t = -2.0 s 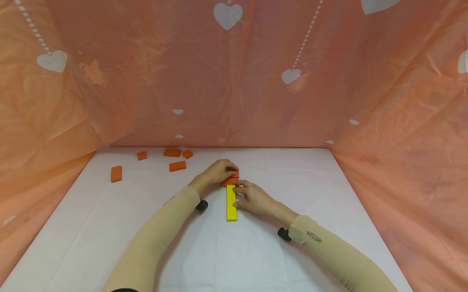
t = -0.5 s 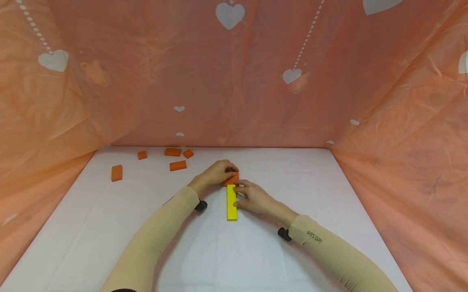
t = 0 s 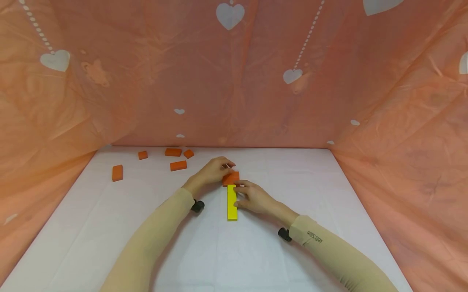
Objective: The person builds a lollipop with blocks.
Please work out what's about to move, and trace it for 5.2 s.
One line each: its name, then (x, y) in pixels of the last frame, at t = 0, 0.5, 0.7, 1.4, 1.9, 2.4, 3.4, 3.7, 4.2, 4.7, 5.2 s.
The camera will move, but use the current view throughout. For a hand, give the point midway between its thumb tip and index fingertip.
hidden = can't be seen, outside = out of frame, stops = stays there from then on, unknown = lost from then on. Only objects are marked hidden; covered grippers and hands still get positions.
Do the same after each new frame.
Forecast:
orange rectangular block: (178, 165) (178, 165) (179, 165) (179, 166) (182, 168) (204, 175) (214, 175) (214, 175) (218, 173) stops
left hand: (231, 169) (205, 157) (191, 156) (174, 166) (178, 167) (199, 175) (213, 177) (213, 178) (217, 174) stops

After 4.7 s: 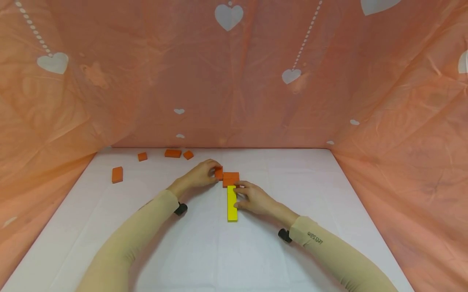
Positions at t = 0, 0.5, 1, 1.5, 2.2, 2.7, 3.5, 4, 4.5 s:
left hand: (218, 174) (218, 174) (218, 173) (218, 174) (214, 169) (194, 155) (173, 151) (175, 154) (173, 155)

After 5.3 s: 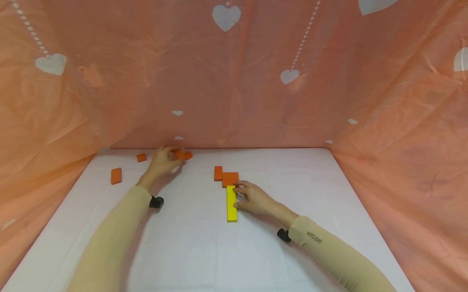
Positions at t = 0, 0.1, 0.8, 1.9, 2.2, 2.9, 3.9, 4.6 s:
orange rectangular block: (181, 155) (183, 155) (224, 160) (242, 164) (242, 165) (243, 169) stops
left hand: (178, 156) (181, 156) (221, 159) (241, 162) (240, 161) (241, 166) stops

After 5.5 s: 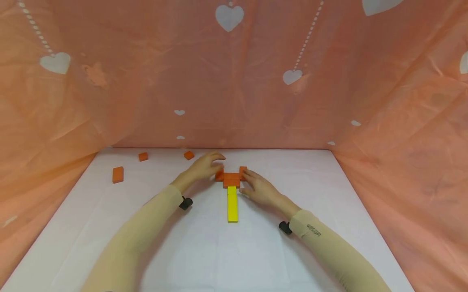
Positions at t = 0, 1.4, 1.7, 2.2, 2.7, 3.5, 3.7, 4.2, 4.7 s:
small orange square block: (189, 155) (189, 155) (189, 155) (190, 154) (190, 155) (224, 158) (228, 162) (230, 166) (230, 169)
left hand: (222, 163) (184, 158) (182, 155) (186, 156) (188, 155) (221, 159) (226, 163) (227, 167) (228, 167)

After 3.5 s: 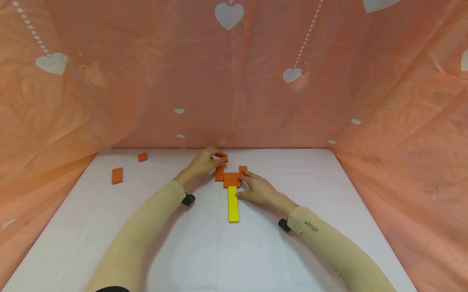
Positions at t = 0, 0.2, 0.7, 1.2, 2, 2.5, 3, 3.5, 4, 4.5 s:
small orange square block: (224, 158) (228, 162) (230, 166) (230, 169) stops
left hand: (221, 159) (226, 163) (227, 166) (228, 167) (227, 168) (227, 170) (227, 169) (227, 170) (212, 163) (160, 151)

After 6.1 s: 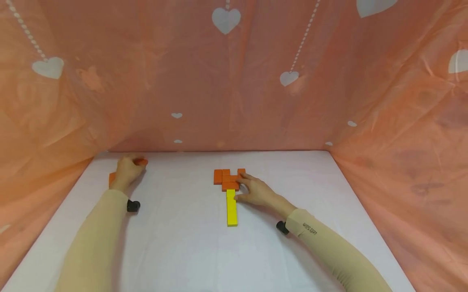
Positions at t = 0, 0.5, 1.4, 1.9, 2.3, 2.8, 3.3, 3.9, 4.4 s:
small orange square block: (143, 162) (170, 155) (222, 158) (232, 164) (234, 169) stops
left hand: (142, 162) (167, 156) (221, 158) (230, 164) (232, 168) (233, 171) (233, 170) (231, 168) (199, 158)

